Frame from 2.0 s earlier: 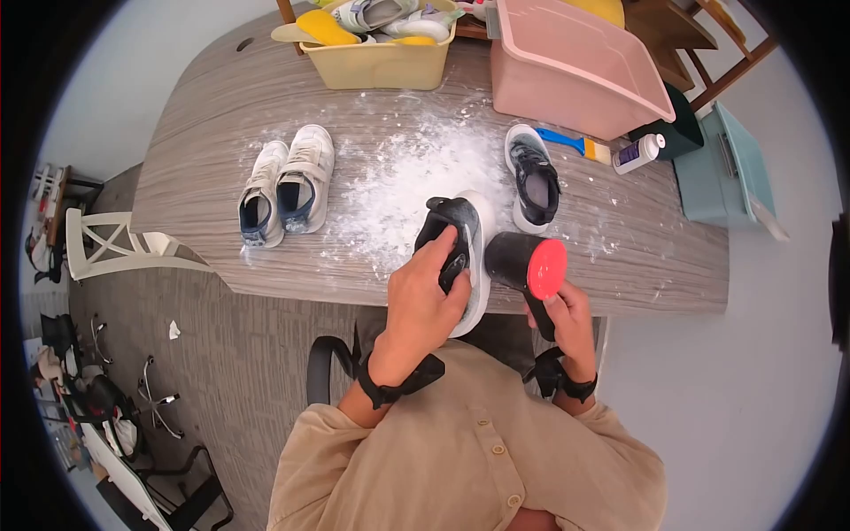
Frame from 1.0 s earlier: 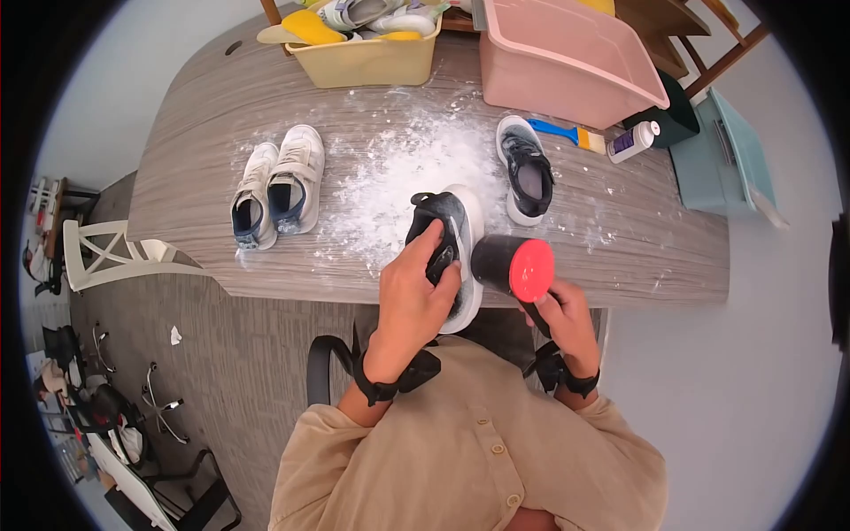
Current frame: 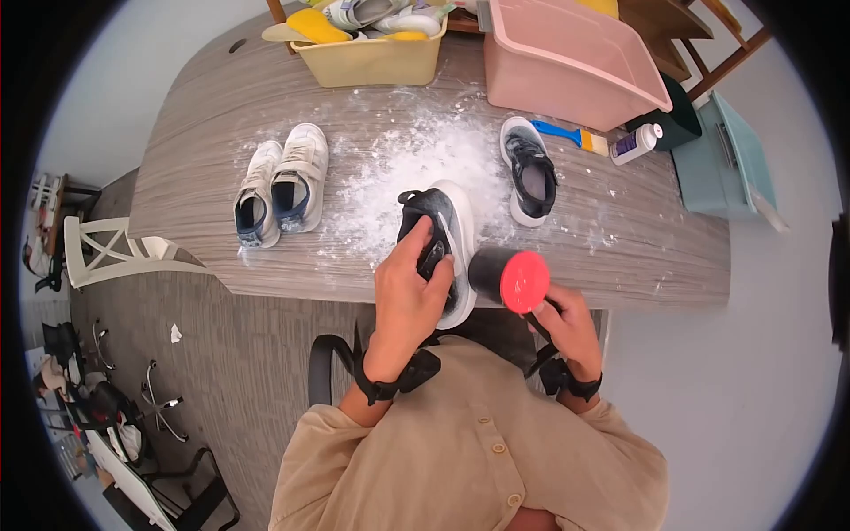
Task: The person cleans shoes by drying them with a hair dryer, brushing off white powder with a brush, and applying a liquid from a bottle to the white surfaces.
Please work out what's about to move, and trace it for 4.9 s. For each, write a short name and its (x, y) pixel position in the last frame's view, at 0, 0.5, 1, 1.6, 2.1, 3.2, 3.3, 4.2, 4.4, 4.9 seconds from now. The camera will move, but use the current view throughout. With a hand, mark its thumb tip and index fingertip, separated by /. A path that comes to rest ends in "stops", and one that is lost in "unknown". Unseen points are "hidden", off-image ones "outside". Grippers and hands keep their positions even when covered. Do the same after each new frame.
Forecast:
black and gray sneaker with white sole: (444, 238) (438, 234) (425, 230) (439, 235) (441, 237) (444, 222) (446, 223) (463, 230) (463, 230) (475, 253)
black and red hair dryer: (509, 280) (511, 276) (506, 285) (510, 271) (525, 271) (529, 303) (530, 302) (547, 288) (549, 284) (566, 246)
left hand: (446, 259)/(424, 224) (439, 250)/(411, 213) (429, 246)/(397, 214) (444, 253)/(417, 219) (450, 256)/(415, 217) (462, 274)/(428, 217) (462, 274)/(430, 219) (475, 288)/(458, 228) stops
right hand: (531, 299)/(520, 297) (531, 300)/(521, 297) (529, 306)/(520, 301) (528, 296)/(518, 291) (551, 293)/(527, 300) (530, 330)/(528, 322) (530, 331)/(528, 321) (541, 318)/(538, 314) (549, 313)/(538, 291) (575, 283)/(550, 273)

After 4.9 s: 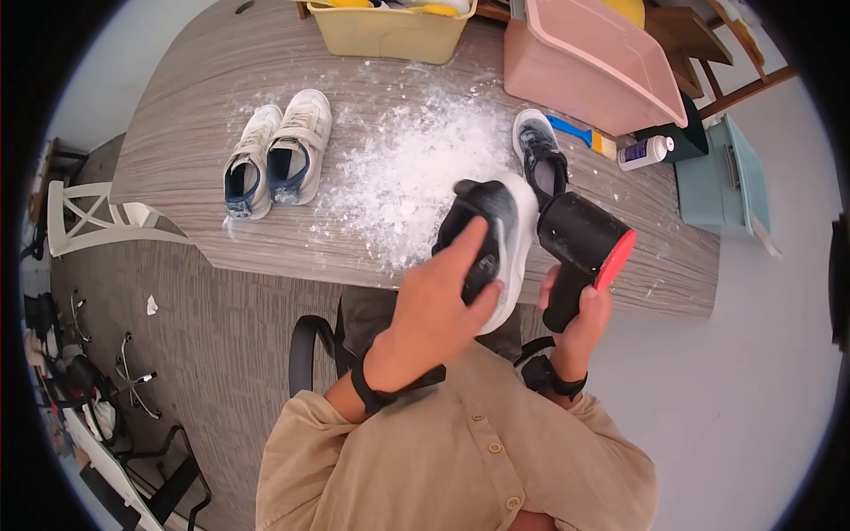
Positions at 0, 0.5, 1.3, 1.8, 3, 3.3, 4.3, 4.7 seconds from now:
black and gray sneaker with white sole: (494, 244) (451, 215) (452, 228) (463, 230) (471, 216) (425, 196) (425, 209) (433, 213)
black and red hair dryer: (583, 247) (530, 289) (551, 258) (538, 265) (573, 225) (567, 245) (559, 296) (568, 295)
left hand: (491, 283)/(473, 216) (464, 250)/(431, 194) (464, 258)/(430, 201) (473, 262)/(447, 205) (490, 257)/(472, 219) (450, 219)/(424, 203) (447, 227)/(421, 206) (453, 234)/(428, 211)
right hand: (589, 285)/(562, 272) (544, 317)/(527, 310) (572, 287)/(544, 284) (555, 291)/(532, 290) (543, 268)/(540, 245) (583, 282)/(551, 262) (559, 331)/(544, 288) (563, 327)/(544, 296)

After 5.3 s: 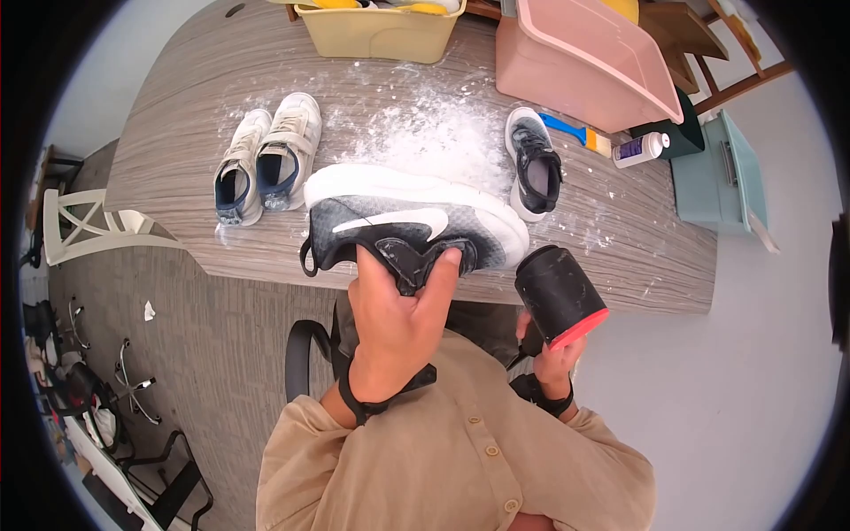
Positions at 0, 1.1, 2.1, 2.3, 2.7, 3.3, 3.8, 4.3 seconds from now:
black and gray sneaker with white sole: (412, 223) (407, 233) (404, 249) (403, 255) (401, 265) (409, 269) (425, 271) (427, 276)
black and red hair dryer: (559, 297) (555, 304) (548, 326) (547, 328) (544, 340) (543, 347) (546, 358) (544, 356)
left hand: (451, 251)/(414, 232) (459, 275)/(428, 255) (464, 280)/(429, 280) (469, 292)/(438, 274) (468, 306)/(444, 279) (468, 305)/(466, 283) (475, 319)/(487, 290) (475, 326)/(492, 294)
right hand: (550, 333)/(541, 294) (537, 327)/(543, 304) (522, 339)/(544, 309) (531, 333)/(541, 310) (536, 331)/(542, 310) (531, 337)/(542, 317) (531, 340)/(545, 323) (532, 342)/(544, 331)

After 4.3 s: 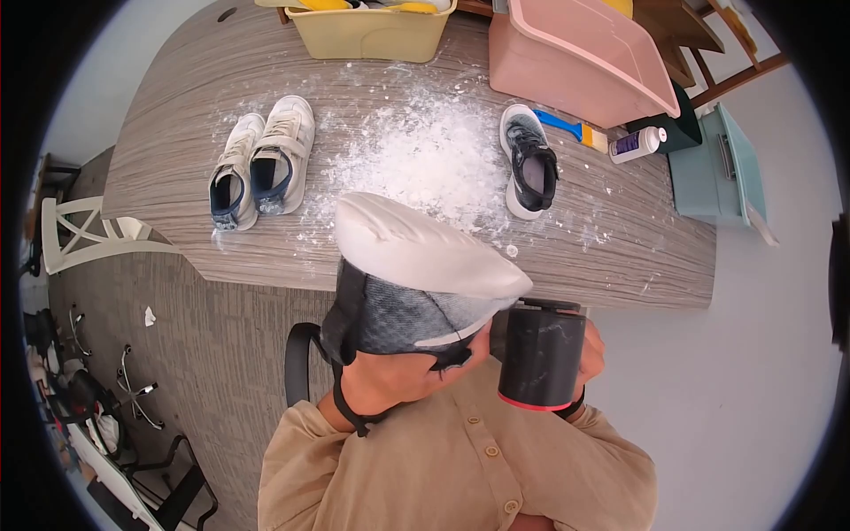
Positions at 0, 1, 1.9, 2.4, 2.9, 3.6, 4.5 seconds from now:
black and gray sneaker with white sole: (420, 279) (445, 281) (422, 234) (422, 235) (422, 243) (449, 254) (414, 235)
black and red hair dryer: (542, 356) (542, 358) (563, 318) (559, 318) (559, 315) (560, 319) (549, 313)
left hand: (470, 328)/(485, 295) (479, 326)/(497, 301) (445, 258)/(426, 249) (459, 264)/(431, 258) (469, 286)/(437, 301) (485, 308)/(457, 314) (450, 262)/(420, 280)
right hand: (530, 342)/(541, 330) (534, 342)/(545, 329) (559, 344)/(549, 309) (563, 336)/(555, 302) (550, 338)/(546, 326) (553, 337)/(553, 329) (546, 338)/(544, 331)

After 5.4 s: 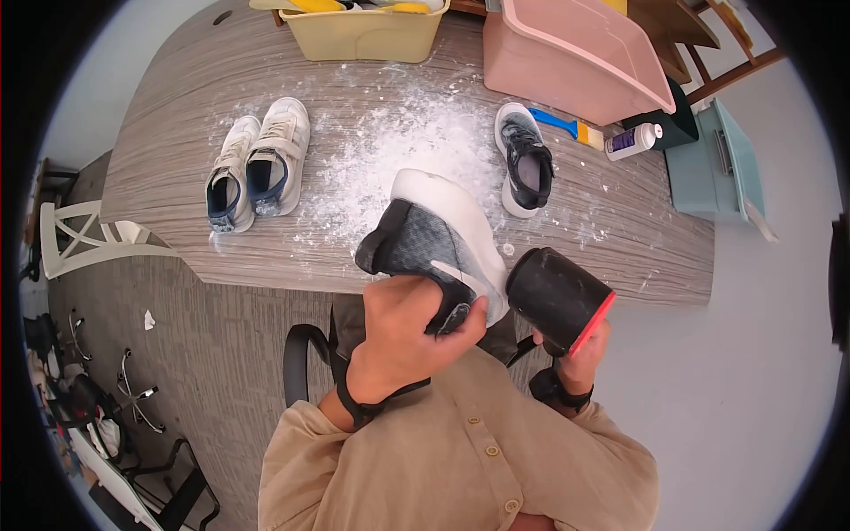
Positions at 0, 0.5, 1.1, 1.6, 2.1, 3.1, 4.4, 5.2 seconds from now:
black and gray sneaker with white sole: (441, 246) (416, 239) (394, 235) (419, 246) (452, 248) (416, 242) (441, 244) (417, 229)
black and red hair dryer: (559, 301) (556, 292) (539, 308) (549, 302) (548, 278) (541, 300) (545, 302) (530, 313)
left hand: (476, 300)/(443, 312) (453, 268)/(421, 282) (427, 253)/(408, 266) (457, 287)/(423, 302) (477, 300)/(450, 306) (451, 275)/(423, 291) (472, 297)/(452, 301) (451, 270)/(422, 279)
right hand: (558, 320)/(551, 309) (559, 319)/(545, 309) (542, 337)/(538, 327) (548, 331)/(546, 323) (552, 313)/(549, 302) (546, 325)/(538, 321) (548, 329)/(549, 319) (536, 338)/(535, 328)

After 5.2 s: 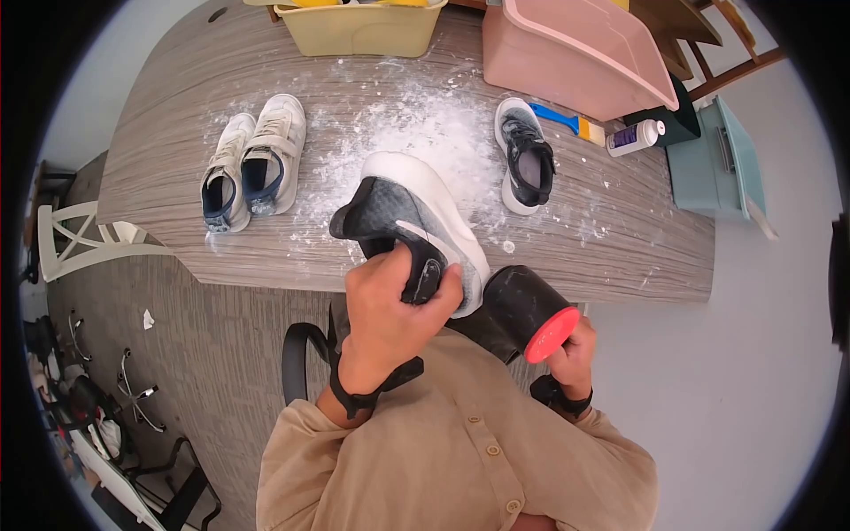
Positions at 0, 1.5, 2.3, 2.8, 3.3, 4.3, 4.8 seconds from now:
black and gray sneaker with white sole: (416, 228) (440, 238) (447, 240) (455, 247) (431, 234) stops
black and red hair dryer: (531, 313) (526, 319) (527, 312) (537, 295) (515, 306) (527, 280) (529, 276)
left hand: (451, 271)/(421, 280) (464, 288)/(441, 287) (470, 295)/(453, 292) (476, 298)/(457, 293) (460, 279)/(435, 281) (463, 274)/(440, 274) (461, 268)/(435, 274)
right hand: (537, 339)/(536, 328) (539, 342)/(537, 332) (541, 339)/(534, 321) (548, 322)/(544, 306) (531, 335)/(523, 315) (548, 307)/(533, 306) (543, 304)/(532, 301)

